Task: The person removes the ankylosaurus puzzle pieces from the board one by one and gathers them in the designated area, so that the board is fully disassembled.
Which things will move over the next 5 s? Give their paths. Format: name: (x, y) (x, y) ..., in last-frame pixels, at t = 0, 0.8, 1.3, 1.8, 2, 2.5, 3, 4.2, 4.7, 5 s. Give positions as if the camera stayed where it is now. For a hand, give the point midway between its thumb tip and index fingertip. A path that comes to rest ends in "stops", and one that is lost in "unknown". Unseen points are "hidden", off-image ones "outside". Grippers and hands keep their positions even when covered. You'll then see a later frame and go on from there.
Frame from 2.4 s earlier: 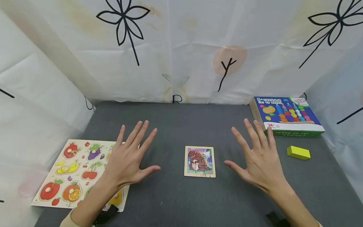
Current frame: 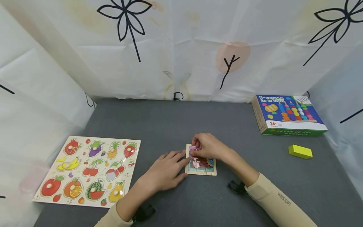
purple and red corner puzzle piece: (192, 150) (193, 149) (195, 149) (216, 143) (222, 143) (224, 143) (225, 143) hidden hidden hidden
right hand: (191, 151) (192, 151) (195, 148) (216, 142) (222, 141) (225, 140) (226, 141) (198, 151) stops

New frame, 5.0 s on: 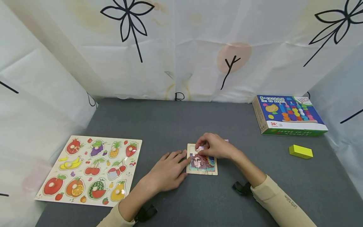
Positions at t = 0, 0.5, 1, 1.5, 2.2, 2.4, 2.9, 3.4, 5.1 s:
purple and brown edge puzzle piece: (201, 149) (202, 149) (202, 150) (214, 147) (235, 143) stops
right hand: (197, 153) (197, 151) (199, 152) (211, 148) (233, 142) (235, 142) (234, 142) (234, 141) (207, 154)

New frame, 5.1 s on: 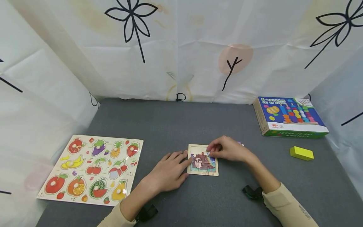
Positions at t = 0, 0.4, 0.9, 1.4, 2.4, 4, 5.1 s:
purple, white and green corner puzzle piece: (209, 153) (210, 152) (210, 151) (211, 151) (236, 144) (246, 146) (247, 146)
right hand: (208, 155) (208, 155) (208, 155) (208, 152) (237, 143) (248, 143) (215, 151)

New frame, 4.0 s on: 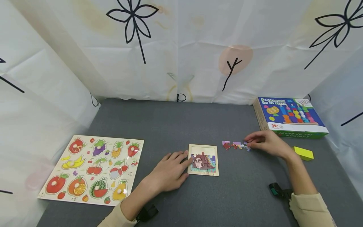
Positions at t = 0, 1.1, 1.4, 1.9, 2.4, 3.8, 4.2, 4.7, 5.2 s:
blue puzzle piece with dinosaur face: (195, 160) (195, 160) (195, 160) (195, 160) (195, 159) (210, 156) (222, 154) (227, 155) (227, 155)
right hand: (248, 143) (215, 151) (204, 154) (194, 156) (193, 157) (209, 154) (222, 151) (227, 153) (227, 152)

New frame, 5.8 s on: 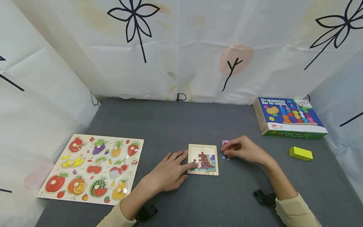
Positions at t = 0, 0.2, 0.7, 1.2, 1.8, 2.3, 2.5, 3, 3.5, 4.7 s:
brown center puzzle piece: (204, 159) (204, 159) (204, 159) (203, 159) (203, 159) (203, 159) (203, 158) (203, 158) (209, 159) (239, 155)
right hand: (224, 153) (220, 154) (208, 156) (202, 158) (202, 157) (202, 157) (202, 157) (203, 157) (209, 156) (239, 152)

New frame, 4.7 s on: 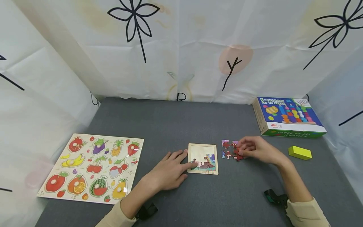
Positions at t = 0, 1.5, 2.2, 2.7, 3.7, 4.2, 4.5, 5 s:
right hand: (239, 151) (234, 152) (222, 154) (212, 156) (208, 158) stops

